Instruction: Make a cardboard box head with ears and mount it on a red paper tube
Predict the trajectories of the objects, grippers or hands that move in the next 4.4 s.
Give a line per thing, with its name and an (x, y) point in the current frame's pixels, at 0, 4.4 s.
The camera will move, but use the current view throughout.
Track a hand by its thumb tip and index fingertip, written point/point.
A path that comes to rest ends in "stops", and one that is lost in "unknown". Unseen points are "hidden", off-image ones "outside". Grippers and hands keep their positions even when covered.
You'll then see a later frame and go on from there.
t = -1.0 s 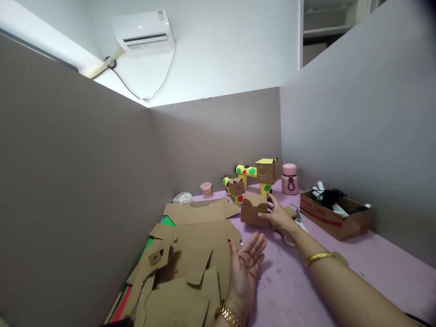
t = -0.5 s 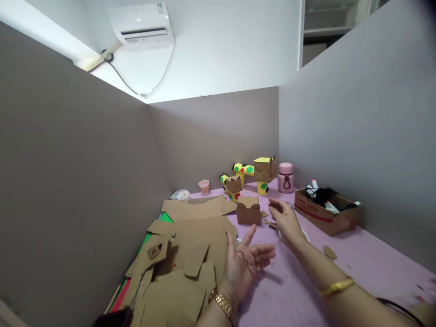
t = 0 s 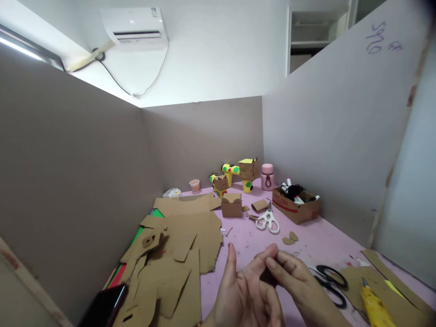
left hand: (235, 248)/(279, 246) (222, 277)/(230, 278)
right hand: (264, 258)/(261, 270) (263, 299)/(255, 274)

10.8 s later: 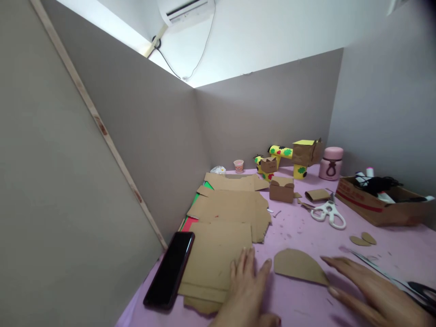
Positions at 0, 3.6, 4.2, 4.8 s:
large creased cardboard sheet: (215, 257) (317, 241) (296, 253) (298, 254)
left hand: outside/(270, 263) (244, 236)/(255, 226) (260, 251)/(271, 238) (267, 265)/(276, 243)
right hand: (328, 286)/(321, 262) (349, 248)/(341, 236) (326, 259)/(317, 252) (326, 259)/(319, 253)

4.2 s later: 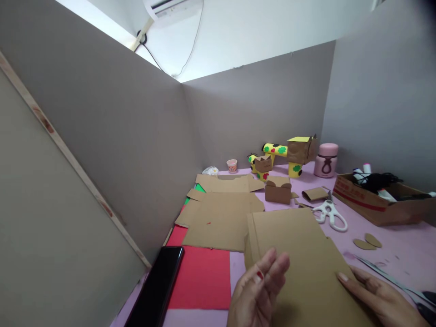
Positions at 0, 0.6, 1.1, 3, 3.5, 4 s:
large creased cardboard sheet: (300, 265) (302, 267) (302, 268) hidden hidden (237, 224)
bunch of white and brown scraps: hidden hidden hidden (297, 196) (299, 199) (306, 192)
left hand: (259, 273)/(271, 254) (269, 293)/(278, 261) (248, 266)/(279, 258) unknown
right hand: (334, 272)/(323, 262) (334, 272)/(325, 264) (332, 272)/(322, 266) (286, 189)/(287, 186) (293, 197)/(293, 194) (300, 199)/(300, 195)

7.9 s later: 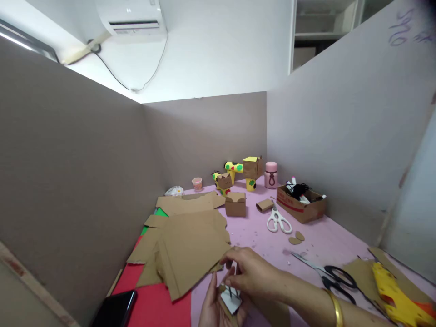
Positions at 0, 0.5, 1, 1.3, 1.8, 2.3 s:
semicircular cardboard piece: (272, 312) (274, 306) (277, 314) (268, 308) (273, 293) hidden
large creased cardboard sheet: (193, 252) (193, 252) (193, 252) (196, 251) (211, 262) (246, 286)
right hand: (229, 276)/(222, 263) (268, 275)/(262, 275) (268, 290)/(264, 283) (270, 306)/(267, 289) (270, 275)/(266, 266) (271, 277)/(263, 260)

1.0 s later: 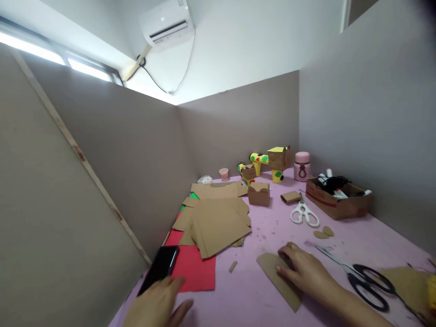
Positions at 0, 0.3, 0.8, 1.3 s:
semicircular cardboard piece: (281, 279) (275, 275) (282, 266) hidden
large creased cardboard sheet: (220, 227) (220, 226) (232, 236) (261, 259)
left hand: (182, 299)/(183, 286) (220, 251)/(220, 233) (219, 264)/(227, 244) (233, 310)/(234, 280)
right hand: (280, 265)/(278, 260) (281, 278)/(281, 266) (284, 255)/(282, 249) (284, 256)/(280, 243)

